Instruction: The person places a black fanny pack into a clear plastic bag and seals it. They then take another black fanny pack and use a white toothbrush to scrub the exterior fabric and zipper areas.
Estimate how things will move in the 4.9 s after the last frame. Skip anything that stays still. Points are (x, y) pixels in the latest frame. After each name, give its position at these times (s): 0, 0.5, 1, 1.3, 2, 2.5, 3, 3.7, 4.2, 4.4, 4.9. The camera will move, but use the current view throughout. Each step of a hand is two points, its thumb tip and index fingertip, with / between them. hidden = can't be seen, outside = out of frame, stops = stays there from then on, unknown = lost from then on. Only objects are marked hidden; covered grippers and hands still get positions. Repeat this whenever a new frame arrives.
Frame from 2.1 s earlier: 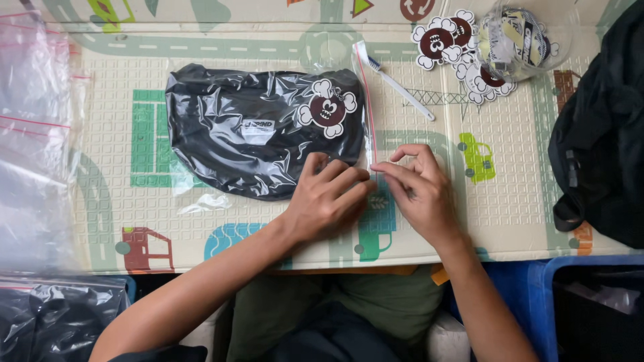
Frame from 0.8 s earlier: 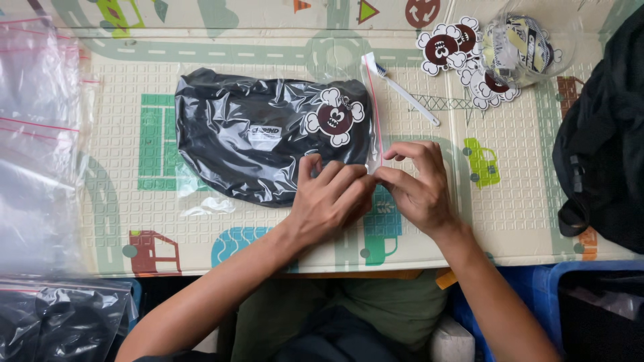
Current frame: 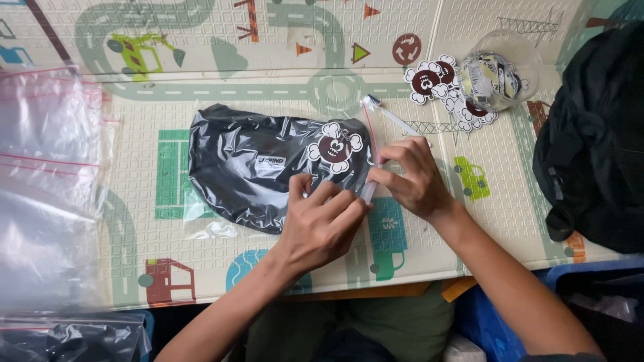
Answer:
black fanny pack in clear zip bag: (280, 169) (284, 166) (284, 167) (281, 167) (278, 167) (280, 166) (284, 163) (286, 160) (292, 155) (294, 155) (265, 100)
left hand: (356, 205)/(355, 212) (343, 203)/(337, 206) (291, 186)/(267, 136) (260, 185)/(244, 156) (231, 177)/(211, 147) (264, 193)/(234, 146) (298, 170)/(288, 126) (301, 167)/(288, 115) (330, 213)/(318, 144) (349, 197)/(353, 163) (154, 129)/(181, 110)
right hand: (371, 173)/(369, 171) (395, 120)/(401, 122) (310, 154)/(327, 104) (357, 131)/(361, 105) (327, 131)/(334, 101) (282, 147)/(289, 112) (287, 185)/(279, 143) (300, 154)/(298, 122) (355, 109)/(349, 91) (384, 96)/(373, 82) (374, 99)/(356, 90)

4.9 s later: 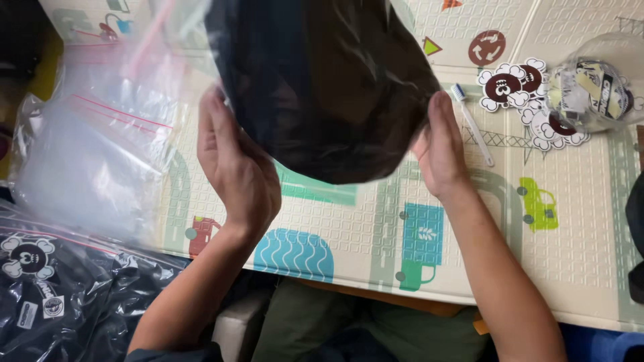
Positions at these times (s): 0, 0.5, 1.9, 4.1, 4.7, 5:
black fanny pack in clear zip bag: (317, 85) (329, 143) (339, 151) hidden hidden hidden
left hand: (211, 100)/(236, 85) (258, 145)/(265, 125) (376, 237)/(349, 155) (359, 270)/(365, 254) outside outside
right hand: (433, 98)/(417, 86) (345, 118)/(350, 82) (440, 124)/(441, 133) unknown

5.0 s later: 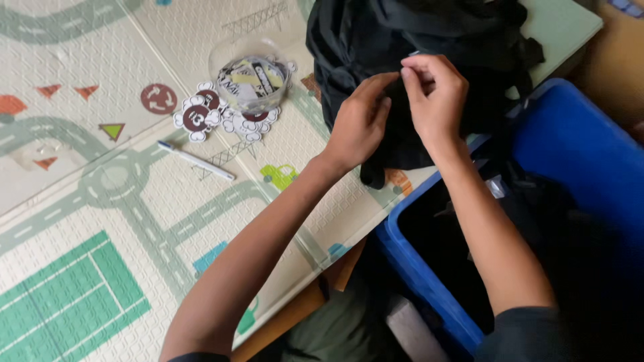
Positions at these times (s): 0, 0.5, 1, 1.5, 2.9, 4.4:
black fanny pack with white label: (408, 75) (356, 92) (357, 122) (368, 150) (102, 351) (146, 332)
white toothbrush: (197, 160) (197, 160) (197, 160) (197, 160) (193, 206) outside
left hand: (384, 102)/(395, 77) (349, 102)/(338, 96) (301, 54)/(306, 69) (308, 163)/(309, 139) outside outside
right hand: (405, 70)/(400, 68) (351, 100)/(351, 84) (355, 174)/(353, 168) (444, 154)/(435, 146) (174, 230)/(182, 223) outside

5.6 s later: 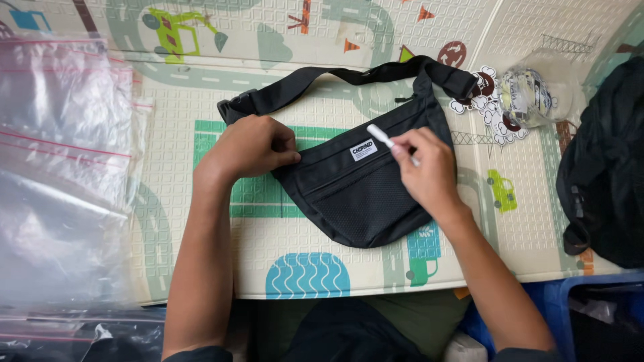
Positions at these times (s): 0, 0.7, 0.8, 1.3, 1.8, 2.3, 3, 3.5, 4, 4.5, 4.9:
black fanny pack with white label: (370, 183) (373, 178) (372, 177) (367, 181) (369, 182) (369, 180) (372, 176) (382, 175) (382, 171) (385, 170) (381, 158)
white toothbrush: (393, 146) (349, 173) (324, 190) (384, 161) (414, 135) (461, 106) (425, 114) (421, 111) (308, 184) (318, 170) (335, 135)
left hand: (297, 160)/(287, 162) (295, 158)/(289, 156) (296, 159)/(288, 157) (304, 160)/(289, 161) (305, 162)/(289, 162) (305, 163)/(290, 161) (304, 161)/(293, 158) (269, 177)/(275, 166) (269, 204)/(277, 185) (279, 194)/(282, 164) (294, 137)/(290, 142)
right hand: (401, 145)/(399, 143) (349, 181)/(345, 177) (330, 191)/(326, 190) (395, 158)/(397, 160) (424, 134)/(430, 135) (459, 110)/(464, 109) (416, 122)/(419, 125) (425, 113)/(430, 115) (314, 186)/(314, 180) (326, 171)/(325, 167) (343, 137)/(340, 134)

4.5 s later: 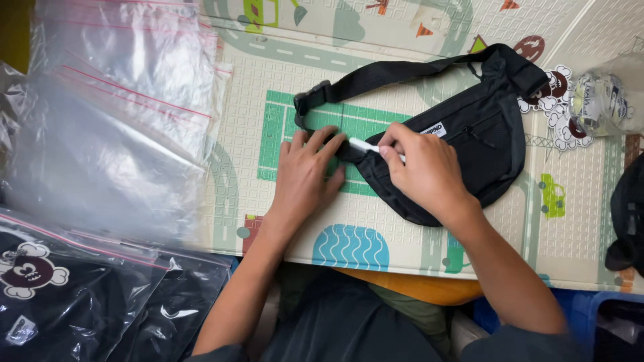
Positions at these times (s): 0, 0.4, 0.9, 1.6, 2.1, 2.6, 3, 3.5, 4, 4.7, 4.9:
black fanny pack with white label: (445, 159) (446, 147) (431, 143) (428, 142) (427, 148) (430, 152) (426, 148) (427, 148) (426, 149) (424, 144) (418, 140)
white toothbrush: (378, 150) (399, 118) (358, 152) (365, 147) (427, 120) (499, 106) (375, 152) (396, 147) (386, 162) (443, 169) (497, 146)
left hand: (337, 168)/(345, 140) (364, 116)/(359, 120) (339, 170)/(351, 158) (331, 172)/(342, 164) (346, 159)/(360, 136) (347, 159)/(362, 140) (335, 111)/(328, 110) (362, 126)/(369, 108) (362, 126)/(369, 112) (361, 93)/(361, 85) (358, 93)/(361, 86)
right hand: (386, 152)/(385, 148) (406, 121)/(403, 117) (366, 152)/(365, 151) (373, 143)/(373, 143) (431, 120)/(432, 119) (490, 112)/(492, 111) (386, 150)/(384, 148) (404, 148)/(404, 147) (400, 160)/(401, 162) (449, 166)/(447, 164) (496, 153)/(496, 150)

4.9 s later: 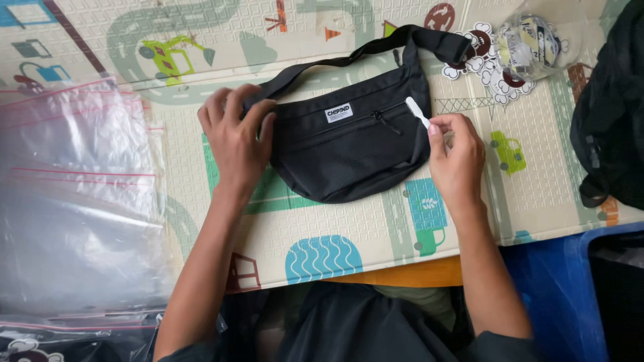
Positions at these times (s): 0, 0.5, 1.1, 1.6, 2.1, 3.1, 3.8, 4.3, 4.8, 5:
black fanny pack with white label: (348, 141) (298, 144) (297, 144) (293, 148) (295, 147) (294, 147) (288, 150) stops
white toothbrush: (428, 124) (391, 162) (445, 95) (407, 75) (400, 78) (422, 114) (409, 121) (390, 133) (376, 171) (389, 154)
left hand: (278, 115)/(276, 108) (349, 149)/(343, 120) (352, 166)/(354, 143) (367, 159)/(350, 159) (357, 159)/(368, 126) (366, 166)/(374, 147) (348, 156)/(360, 143) (342, 152)/(356, 144) (341, 156)/(351, 130) (344, 173)/(357, 126)
right hand: (429, 130)/(428, 127) (394, 165)/(392, 161) (449, 95)/(447, 92) (391, 101)/(397, 58) (390, 92)/(398, 66) (424, 123)/(423, 128) (409, 126)/(412, 126) (392, 135)/(395, 133) (380, 170)/(383, 168) (391, 160)/(393, 159)

